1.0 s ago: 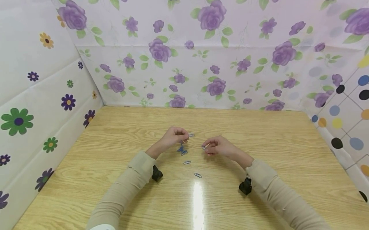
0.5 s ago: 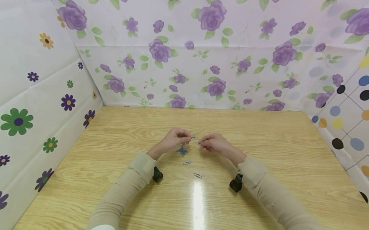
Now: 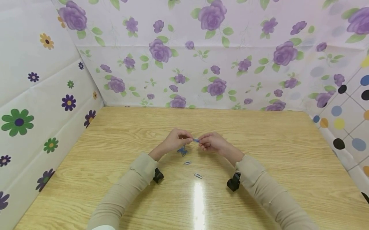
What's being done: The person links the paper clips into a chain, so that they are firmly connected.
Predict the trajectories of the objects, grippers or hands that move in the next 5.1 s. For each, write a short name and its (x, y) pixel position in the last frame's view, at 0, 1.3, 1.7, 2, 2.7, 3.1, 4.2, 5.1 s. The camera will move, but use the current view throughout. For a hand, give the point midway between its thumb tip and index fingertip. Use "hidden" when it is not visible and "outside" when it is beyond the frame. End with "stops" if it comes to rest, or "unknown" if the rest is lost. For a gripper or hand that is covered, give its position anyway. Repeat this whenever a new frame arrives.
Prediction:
blue paper clip: (197, 141) (198, 141) (198, 141) (196, 142) (189, 139) stops
blue paper clip: (198, 176) (198, 176) (198, 176) (198, 176) (198, 176) (197, 175) (200, 160) (201, 146)
left hand: (191, 139) (187, 139) (194, 141) (191, 141) (185, 138) stops
right hand: (196, 140) (199, 139) (198, 138) (198, 139) (197, 169) (196, 173) (198, 158) (199, 144)

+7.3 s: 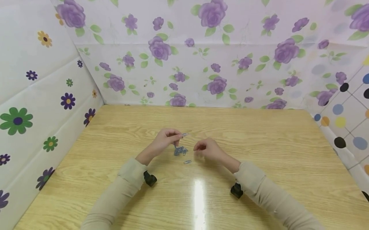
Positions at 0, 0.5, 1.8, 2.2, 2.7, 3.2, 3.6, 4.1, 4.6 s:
blue paper clip chain: (179, 150) (173, 150) (179, 156) (186, 158) (187, 159) (188, 163) (190, 162) (176, 155) (173, 157)
blue paper clip: (184, 135) (174, 136) (188, 146) (197, 149) (200, 149) (200, 152) hidden hidden hidden
blue paper clip: (187, 162) (186, 162) (205, 153) (204, 155) (203, 151) (205, 150) (201, 152) (176, 141) (169, 139)
left hand: (181, 136) (170, 138) (185, 148) (193, 150) (195, 151) (198, 151) (196, 154) (174, 143) (167, 141)
right hand: (193, 151) (185, 162) (203, 154) (201, 155) (202, 152) (205, 151) (200, 151) (193, 149) (183, 152)

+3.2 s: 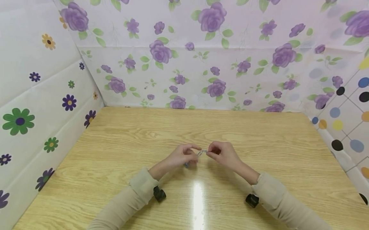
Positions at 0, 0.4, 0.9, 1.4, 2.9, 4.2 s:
blue paper clip chain: (187, 164) (190, 164) (176, 156) (173, 158) (207, 164) (212, 164)
blue paper clip: (205, 151) (200, 153) (175, 142) (169, 140) (197, 138) (210, 145)
left hand: (197, 152) (196, 155) (173, 145) (167, 142) (194, 141) (204, 147)
right hand: (205, 153) (200, 152) (193, 150) (182, 154) (212, 141) (214, 147)

